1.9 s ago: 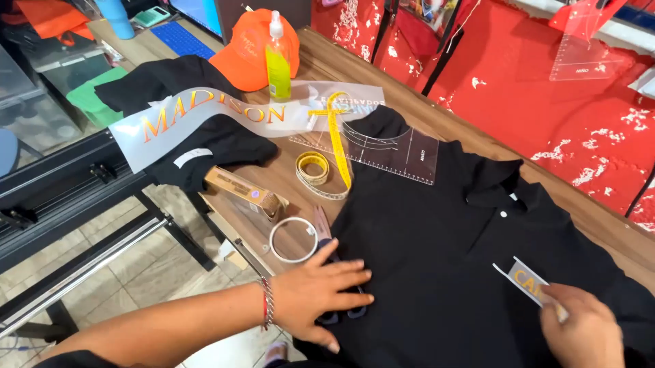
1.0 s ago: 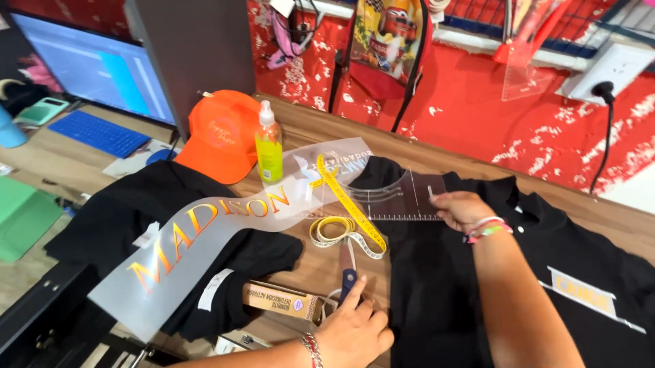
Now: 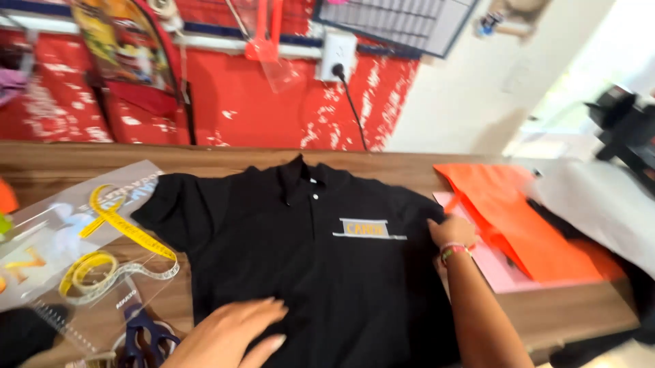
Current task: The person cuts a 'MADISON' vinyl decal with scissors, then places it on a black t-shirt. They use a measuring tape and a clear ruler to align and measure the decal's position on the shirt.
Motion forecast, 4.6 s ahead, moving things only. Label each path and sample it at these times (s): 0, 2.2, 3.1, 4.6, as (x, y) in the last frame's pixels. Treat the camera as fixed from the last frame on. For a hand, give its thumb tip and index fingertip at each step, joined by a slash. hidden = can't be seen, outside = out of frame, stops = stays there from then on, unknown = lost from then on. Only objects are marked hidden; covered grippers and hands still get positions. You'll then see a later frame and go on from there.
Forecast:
black polo shirt: (319, 271) outside (334, 239) (342, 245)
clear collar alignment ruler: (87, 312) (87, 312) (87, 312) (171, 237)
left hand: (280, 342)/(284, 310) (88, 301)/(63, 254) (222, 206)/(211, 199) outside
right hand: (427, 220)/(444, 220) (611, 216)/(640, 227) (386, 188)/(394, 173) (235, 234)/(231, 228)

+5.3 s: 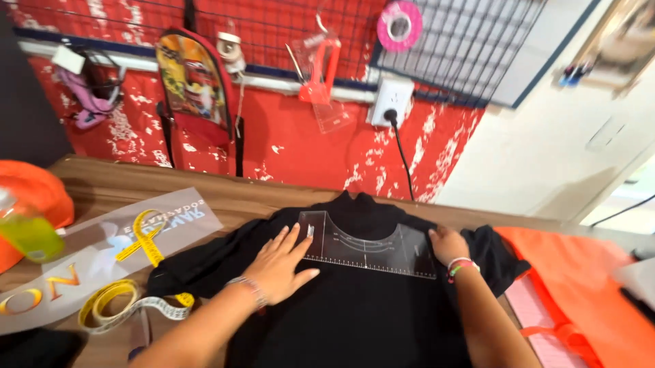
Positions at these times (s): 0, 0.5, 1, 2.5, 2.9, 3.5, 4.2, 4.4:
MADISON vinyl decal: (36, 294) (36, 294) (36, 294) (36, 294) (36, 294) (36, 294) (42, 327) (42, 323)
navy-handled scissors: (141, 346) (141, 346) (141, 346) (141, 346) (141, 346) (174, 359) outside (255, 300)
clear collar alignment ruler: (366, 250) (366, 243) (363, 236) (308, 243) stops
left hand: (314, 273)/(308, 239) (334, 257)/(317, 237) (332, 242)/(316, 223) outside/(282, 336) outside/(8, 353) outside outside outside
right hand: (428, 230)/(427, 233) (409, 235)/(413, 220) (400, 225)/(400, 215) unknown

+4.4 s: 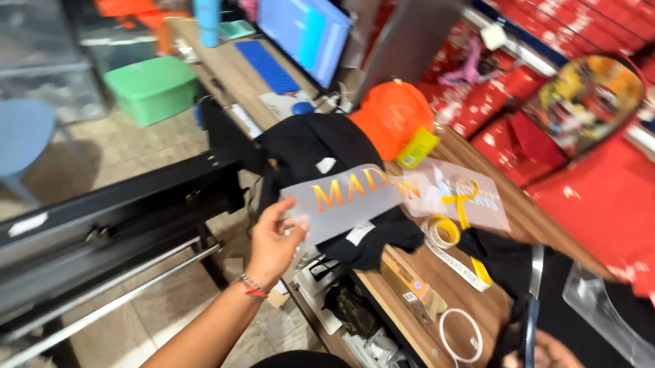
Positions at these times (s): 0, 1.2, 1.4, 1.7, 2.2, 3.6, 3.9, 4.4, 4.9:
MADISON vinyl decal: (358, 194) (358, 207) (356, 208) (357, 210) (359, 211) (348, 215) (345, 207) (482, 193) outside
navy-handled scissors: (532, 312) (348, 305) (350, 304) (345, 300) (338, 286) outside outside outside outside
left hand: (306, 226)/(294, 202) (308, 268)/(289, 233) (309, 268)/(288, 234) (313, 273)/(294, 237) (314, 279)/(295, 243) (338, 216)/(335, 203) (349, 206)/(343, 204) (572, 200)/(569, 195) outside
right hand: (519, 346)/(507, 328) (366, 339)/(336, 314) (359, 336)/(340, 318) (356, 339)/(337, 318) (343, 318)/(328, 298) outside unknown

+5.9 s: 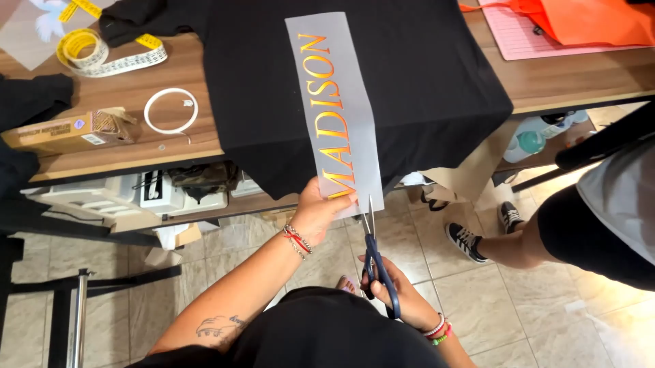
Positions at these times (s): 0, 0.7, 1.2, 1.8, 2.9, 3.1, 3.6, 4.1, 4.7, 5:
MADISON vinyl decal: (333, 114) (333, 118) (330, 116) (329, 122) (330, 128) (330, 128) (332, 129) (334, 132) (332, 136) (334, 142)
navy-handled scissors: (374, 256) (379, 252) (378, 256) (378, 259) (370, 249) (367, 248) (366, 236) (367, 223) (366, 201) (365, 192)
left hand: (359, 195)/(353, 178) (361, 205)/(353, 179) (350, 219)/(353, 211) (355, 208)/(369, 193) (348, 220)/(377, 218) (348, 221)/(374, 219) (351, 223)/(375, 216) (351, 218)/(386, 228) (345, 225)/(360, 260) (347, 238)/(356, 273)
right hand: (372, 284)/(358, 260) (371, 276)/(366, 259) (370, 282)/(366, 265) (366, 284)/(364, 269) (362, 272)/(369, 265) (359, 268)/(367, 263) (359, 258)/(368, 255) (359, 243)/(367, 238) (357, 220)/(365, 219) (358, 211)/(366, 211)

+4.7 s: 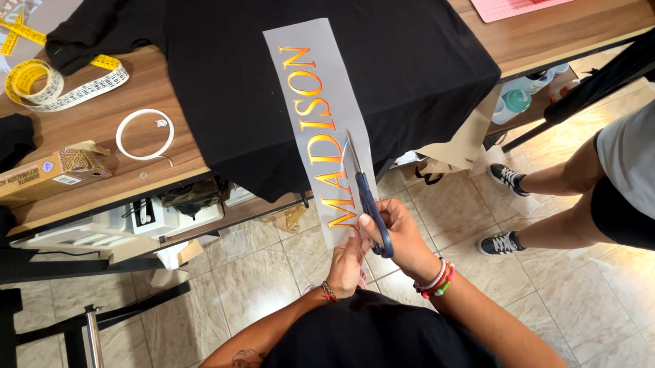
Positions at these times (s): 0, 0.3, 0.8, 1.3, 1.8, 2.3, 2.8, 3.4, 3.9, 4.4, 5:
MADISON vinyl decal: (319, 133) (322, 137) (322, 146) (324, 160) (320, 162) (282, 168) (239, 164) (237, 162) (226, 152) (239, 144) (262, 146)
navy-handled scissors: (365, 194) (363, 184) (356, 167) (347, 138) (342, 99) (362, 108) (397, 138) (389, 126) (388, 130) (394, 154) (401, 167)
left hand: (348, 223)/(370, 255) (352, 234)/(367, 268) (349, 246)/(365, 227) (343, 260)/(361, 245) (330, 270)/(361, 271) (257, 267)/(278, 266) (146, 244)/(168, 233) (146, 244)/(167, 234) (124, 227)/(145, 221) (345, 146)/(352, 143) (376, 121)/(372, 121)
right hand: (360, 215)/(367, 212) (359, 205)/(367, 204) (353, 188)/(361, 189) (343, 155)/(350, 165) (339, 109)/(348, 124) (361, 113)/(359, 131) (406, 152)/(400, 158) (397, 139)/(391, 148) (390, 146)/(394, 152) (394, 175)/(400, 176) (397, 195)/(398, 184)

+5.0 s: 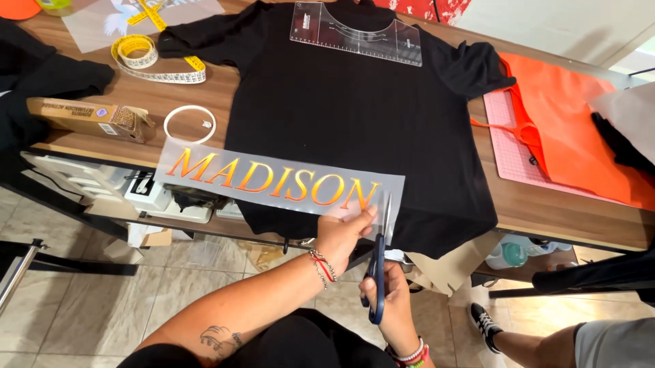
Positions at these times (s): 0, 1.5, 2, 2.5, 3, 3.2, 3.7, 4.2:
MADISON vinyl decal: (276, 182) (283, 200) (302, 224) (303, 222) (100, 275) (33, 257) (83, 96) outside
navy-handled scissors: (380, 258) (418, 219) (437, 238) (448, 229) (309, 189) (195, 117) (161, 92) (178, 95)
left hand: (375, 209)/(373, 207) (370, 247)/(370, 233) (221, 199)/(223, 185) (200, 191)/(212, 187) (22, 233)/(51, 214) outside/(3, 197) outside/(55, 15) outside
right hand: (365, 279)/(371, 271) (385, 238)/(402, 229) (403, 256)/(423, 251) (407, 251)/(422, 240) (304, 220)/(316, 189) (204, 146)/(207, 120) (176, 110)/(180, 91) (354, 135)/(313, 118)

